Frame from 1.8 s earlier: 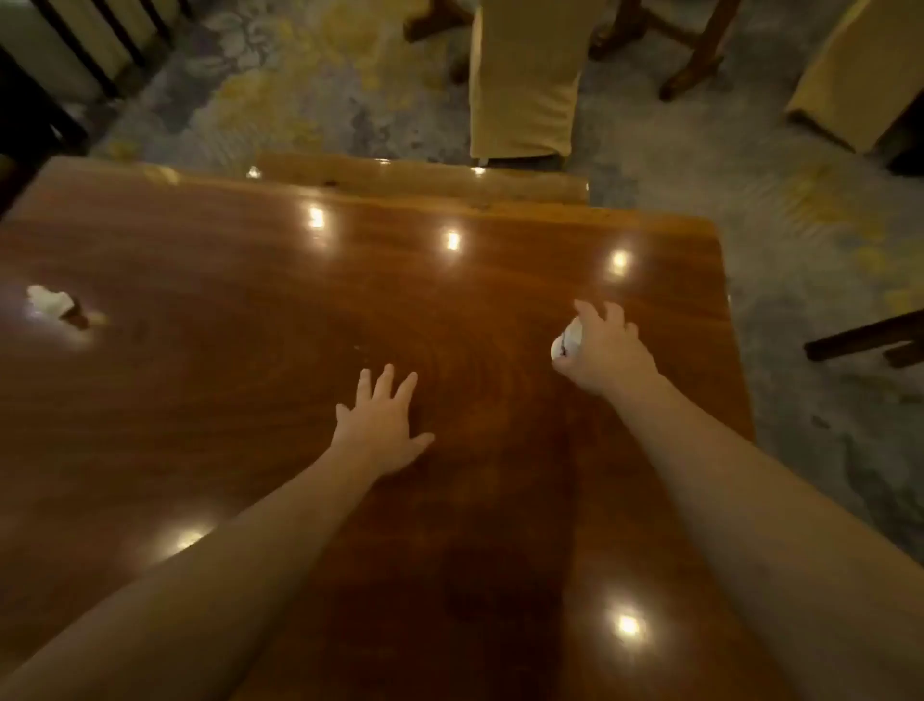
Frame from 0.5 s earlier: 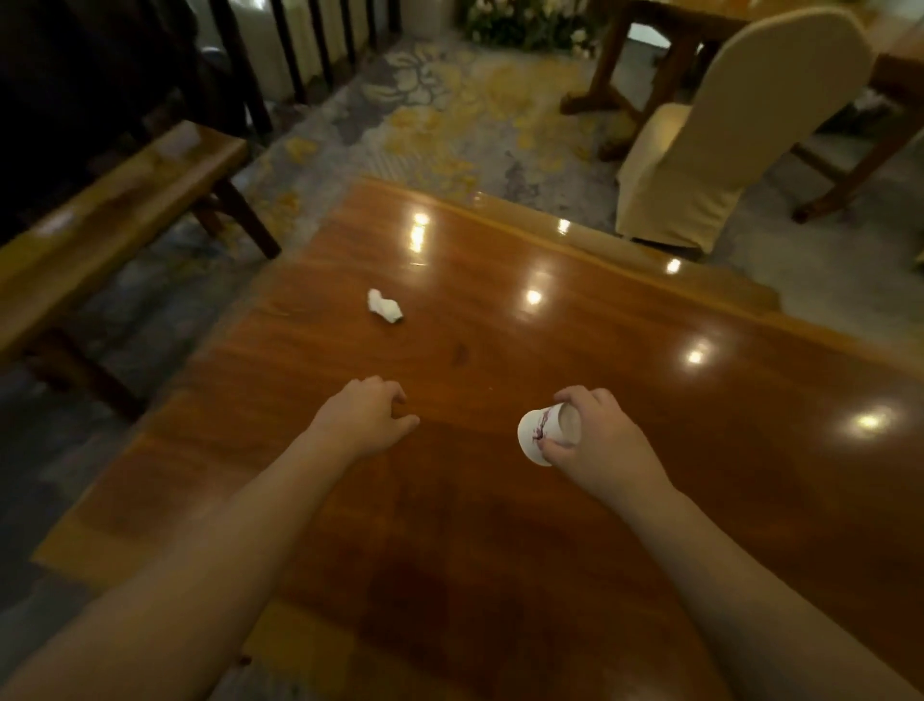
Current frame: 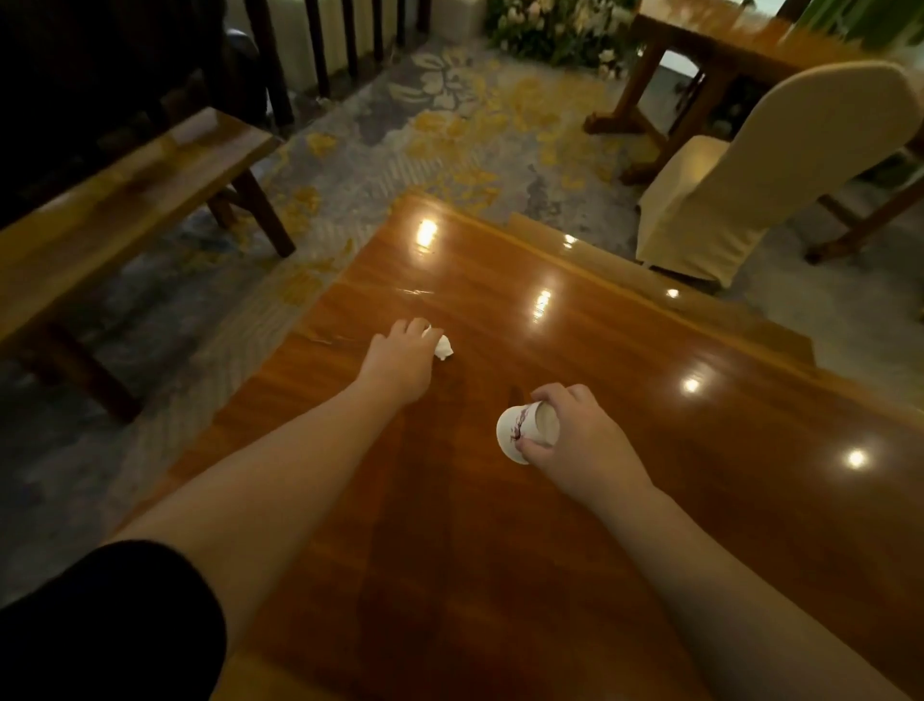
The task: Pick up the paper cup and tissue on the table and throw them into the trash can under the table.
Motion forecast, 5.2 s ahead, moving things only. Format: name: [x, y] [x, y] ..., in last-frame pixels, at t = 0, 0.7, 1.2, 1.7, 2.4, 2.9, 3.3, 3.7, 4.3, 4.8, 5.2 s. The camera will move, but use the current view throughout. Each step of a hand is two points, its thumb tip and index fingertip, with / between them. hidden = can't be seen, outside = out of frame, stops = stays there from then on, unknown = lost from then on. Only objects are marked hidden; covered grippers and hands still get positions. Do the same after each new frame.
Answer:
white paper cup with red print: [527, 431] [531, 441] [554, 476] [654, 646] outside outside outside outside outside outside outside
crumpled white tissue: [440, 345] [445, 364] [478, 490] outside outside outside outside outside outside hidden hidden
left hand: [425, 367]/[438, 327] [436, 368]/[437, 362] [508, 535]/[497, 537] outside unknown
right hand: [520, 438]/[532, 393] [543, 462]/[551, 413] [665, 624]/[676, 549] outside unknown

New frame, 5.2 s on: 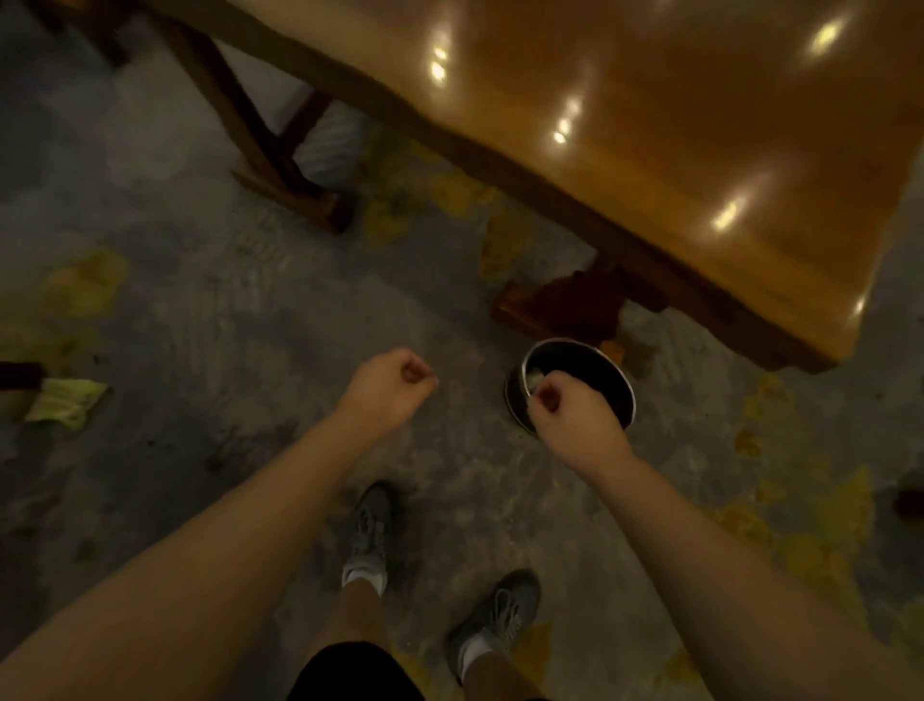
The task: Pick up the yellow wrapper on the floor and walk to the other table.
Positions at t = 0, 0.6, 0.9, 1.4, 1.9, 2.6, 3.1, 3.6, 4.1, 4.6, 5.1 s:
yellow snack wrapper: [66, 402] [66, 402] [66, 402] [66, 402] [66, 402] [72, 396] [50, 368] outside outside outside outside
left hand: [437, 382]/[426, 380] outside outside outside outside [92, 404]/[84, 395] [55, 371]/[59, 368] outside outside outside outside
right hand: [529, 397]/[534, 402] outside outside outside outside [179, 349]/[161, 337] [147, 336]/[148, 330] outside outside outside outside

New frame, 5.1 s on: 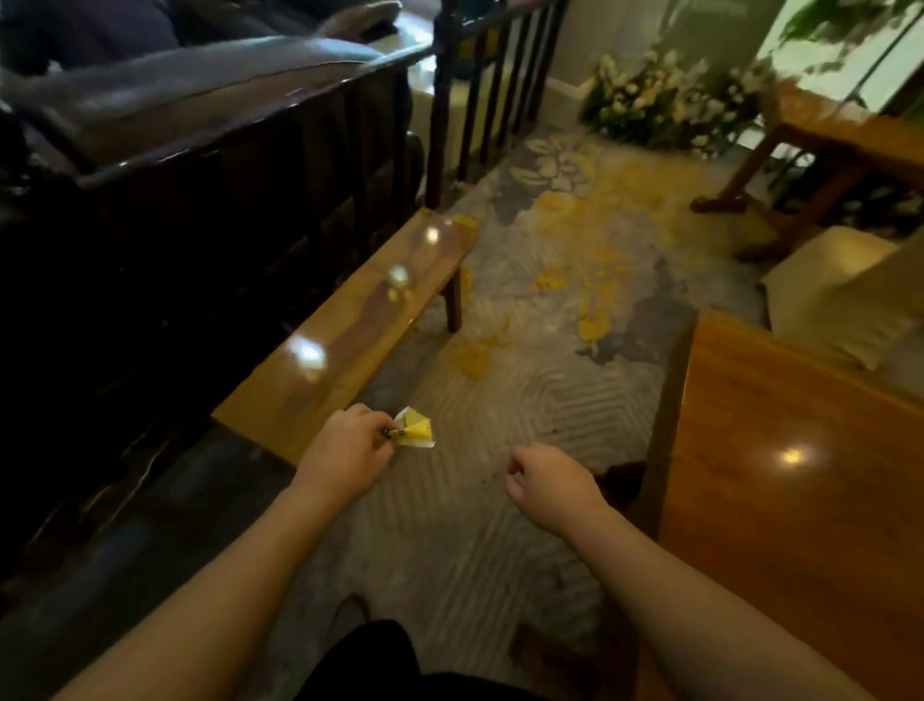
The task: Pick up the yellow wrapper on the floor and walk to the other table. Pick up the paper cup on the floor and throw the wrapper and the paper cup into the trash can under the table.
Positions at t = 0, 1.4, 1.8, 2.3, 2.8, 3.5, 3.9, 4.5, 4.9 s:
yellow snack wrapper: [410, 429] [590, 213] [614, 184] [698, 194] [770, 261] [781, 392] [778, 402] [791, 395] [836, 356]
white paper cup: hidden hidden [682, 486] [682, 486] [682, 486] [682, 486] [690, 489] [707, 472] [796, 405]
left hand: [392, 439]/[399, 428] [581, 209]/[585, 210] [606, 180]/[609, 180] [688, 189]/[694, 190] [769, 252]/[772, 257] [792, 384]/[790, 398] [786, 394]/[781, 396] [795, 384]/[790, 387] [840, 349]/[842, 354]
right hand: [508, 476]/[511, 473] [634, 236]/[634, 241] [664, 205]/[664, 212] [730, 234]/[727, 240] [765, 297]/[760, 303] [721, 436]/[716, 448] [691, 477]/[702, 494] [709, 455]/[719, 479] [794, 386]/[809, 408]

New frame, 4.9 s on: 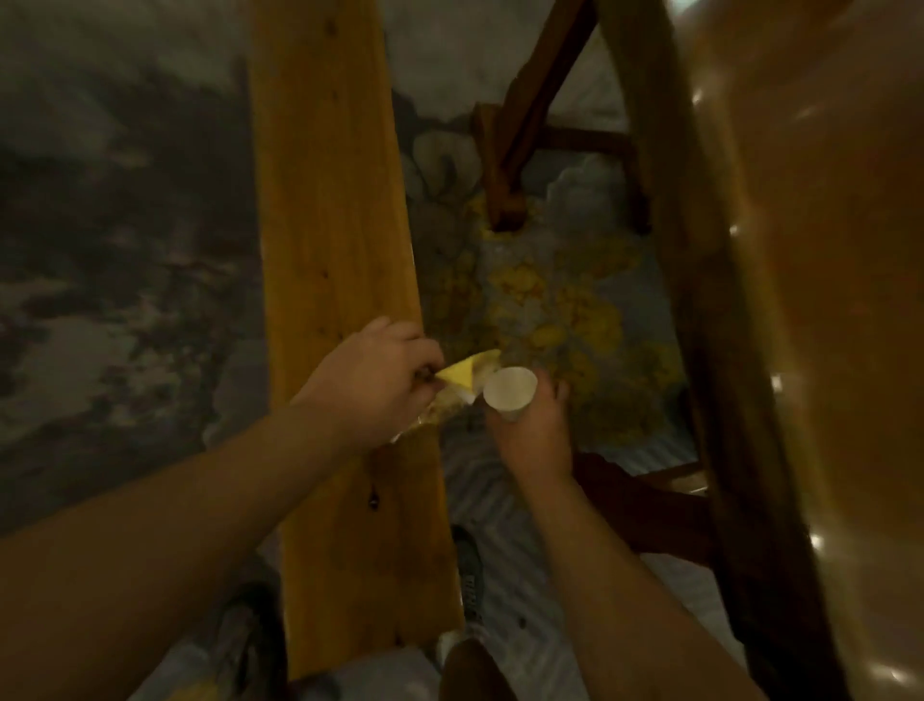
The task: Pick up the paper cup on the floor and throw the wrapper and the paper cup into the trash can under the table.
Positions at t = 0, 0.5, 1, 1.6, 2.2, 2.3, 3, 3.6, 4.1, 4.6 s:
yellow snack wrapper: [458, 382] [491, 557] hidden hidden outside outside outside outside outside [854, 64]
white paper cup: [510, 393] [751, 587] hidden outside outside outside outside outside outside [848, 51]
left hand: [445, 381]/[441, 366] [451, 529]/[444, 523] unknown
right hand: [483, 411]/[525, 379] outside/[860, 544] unknown

